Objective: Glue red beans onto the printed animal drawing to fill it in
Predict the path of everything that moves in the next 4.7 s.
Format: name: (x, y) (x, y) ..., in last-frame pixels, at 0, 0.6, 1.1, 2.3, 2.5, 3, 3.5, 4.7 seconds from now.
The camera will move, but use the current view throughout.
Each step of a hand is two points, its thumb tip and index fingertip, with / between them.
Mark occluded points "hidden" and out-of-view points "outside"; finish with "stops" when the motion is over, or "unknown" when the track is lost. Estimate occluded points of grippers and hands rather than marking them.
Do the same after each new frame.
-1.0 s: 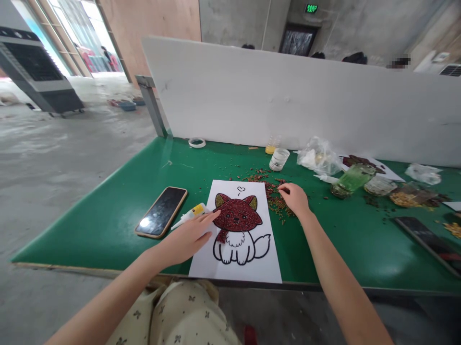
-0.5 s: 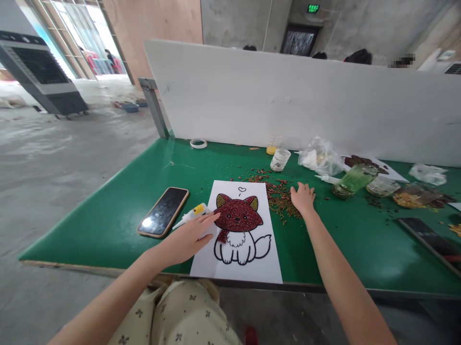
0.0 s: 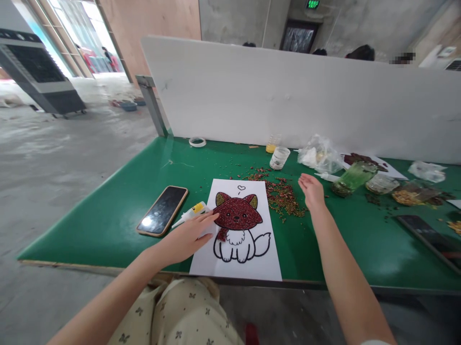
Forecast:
red bean: hidden hidden (298, 179) (225, 239) stops
left hand: (213, 234)/(220, 215) (213, 234)/(221, 216) (210, 231)/(221, 216) (186, 233)/(197, 240) (184, 234)/(195, 241) (184, 236)/(196, 242) stops
right hand: (300, 178)/(299, 176) (311, 176)/(308, 177) (298, 177)/(298, 174) (228, 239)/(228, 244) (229, 238)/(228, 244) (230, 237)/(231, 242) (231, 236)/(234, 242) (231, 238)/(230, 244)

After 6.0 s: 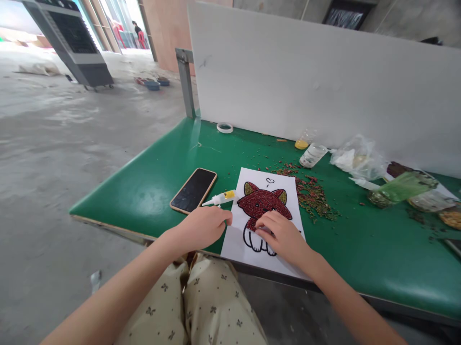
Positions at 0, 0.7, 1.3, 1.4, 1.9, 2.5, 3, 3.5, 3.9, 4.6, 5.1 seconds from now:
left hand: (221, 220)/(228, 227) (221, 220)/(228, 227) (220, 220)/(228, 228) (221, 220)/(229, 227) (225, 209)/(234, 216) (240, 210)/(250, 219) (239, 207)/(250, 212) (238, 206)/(249, 210) (239, 206)/(248, 208) (242, 208)/(250, 210) (236, 209)/(249, 209)
right hand: (259, 229)/(258, 232) (259, 227)/(258, 232) (262, 225)/(260, 228) (268, 220)/(264, 221) (344, 177)/(341, 179) (339, 185)/(339, 190) (342, 183)/(337, 186) (346, 178)/(341, 180) (328, 186)/(326, 186) (333, 188)/(331, 190) (360, 189)/(354, 186)

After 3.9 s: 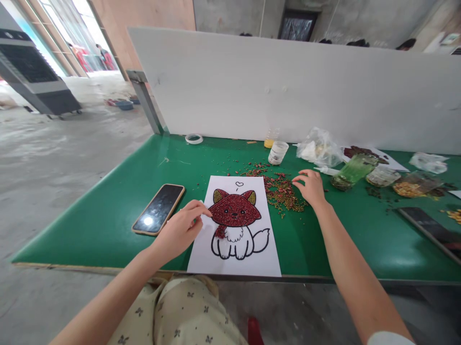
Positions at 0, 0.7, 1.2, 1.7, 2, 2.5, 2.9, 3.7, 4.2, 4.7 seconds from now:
right hand: (295, 180)/(293, 181) (300, 181)/(299, 183) (321, 178)/(317, 176) (294, 183)/(287, 181) (292, 187)/(287, 184) (298, 183)/(295, 181) (306, 185)/(297, 181) (292, 182)/(285, 180) (291, 181)/(284, 173) (281, 185)/(272, 184)

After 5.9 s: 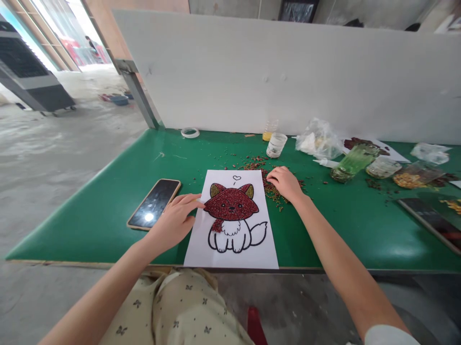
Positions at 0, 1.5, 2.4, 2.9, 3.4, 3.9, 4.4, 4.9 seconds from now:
red bean: (267, 178) (222, 232) (222, 230) (222, 230) (222, 230) (221, 231) (221, 232) hidden
right hand: (269, 178)/(267, 181) (224, 232)/(222, 236) (229, 231)/(218, 221) (227, 231)/(222, 232) (227, 231)/(224, 234) (229, 233)/(226, 237) (227, 232)/(226, 238) (236, 214)/(230, 216)

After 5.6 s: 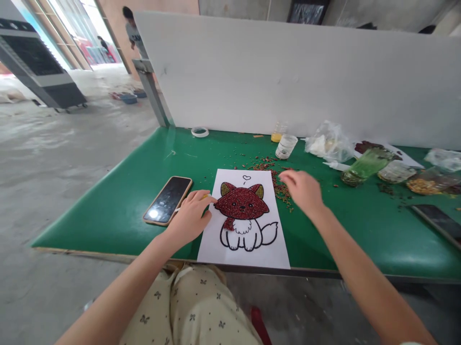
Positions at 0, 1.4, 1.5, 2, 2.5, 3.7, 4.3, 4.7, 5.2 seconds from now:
red bean: hidden hidden hidden hidden hidden hidden (273, 170) (242, 190) (235, 228)
left hand: (205, 211)/(217, 204) (196, 214)/(212, 204) (195, 214)/(211, 204) (193, 217)/(214, 214) (194, 218)/(214, 215) (197, 219)/(216, 215) (200, 214)/(215, 212) (200, 210)/(213, 204) (196, 206)/(210, 201)
right hand: (285, 177)/(281, 178) (294, 170)/(284, 167) (296, 170)/(286, 168) (284, 176)/(281, 176) (284, 175)/(284, 176) (277, 175)/(276, 178) (273, 171)/(270, 174) (243, 193)/(240, 191) (240, 228)/(235, 224)

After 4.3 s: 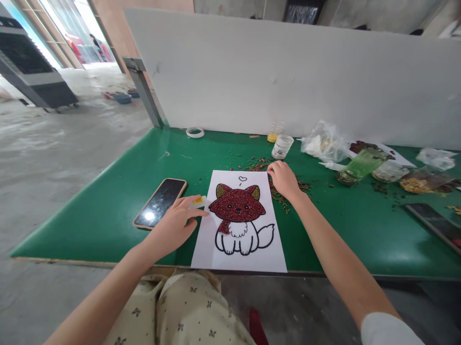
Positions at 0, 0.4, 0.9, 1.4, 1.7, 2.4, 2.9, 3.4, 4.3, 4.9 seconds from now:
red bean: (269, 172) (237, 193) (230, 232) (229, 229) (229, 228) (226, 228) hidden hidden hidden hidden
left hand: (193, 218)/(210, 215) (194, 214)/(208, 208) (189, 210)/(204, 204) (189, 212)/(202, 204) (190, 213)/(202, 205) (191, 213)/(203, 207) (191, 215)/(204, 206) (191, 216)/(204, 207) (208, 242)/(235, 234) (197, 223)/(225, 204)
right hand: (269, 172)/(266, 175) (238, 195)/(236, 193) (235, 231)/(230, 228) (236, 230)/(226, 221) (236, 229)/(224, 222) (233, 232)/(223, 226) (234, 231)/(224, 223) (233, 233)/(222, 226) (277, 175)/(275, 172) (295, 170)/(294, 169)

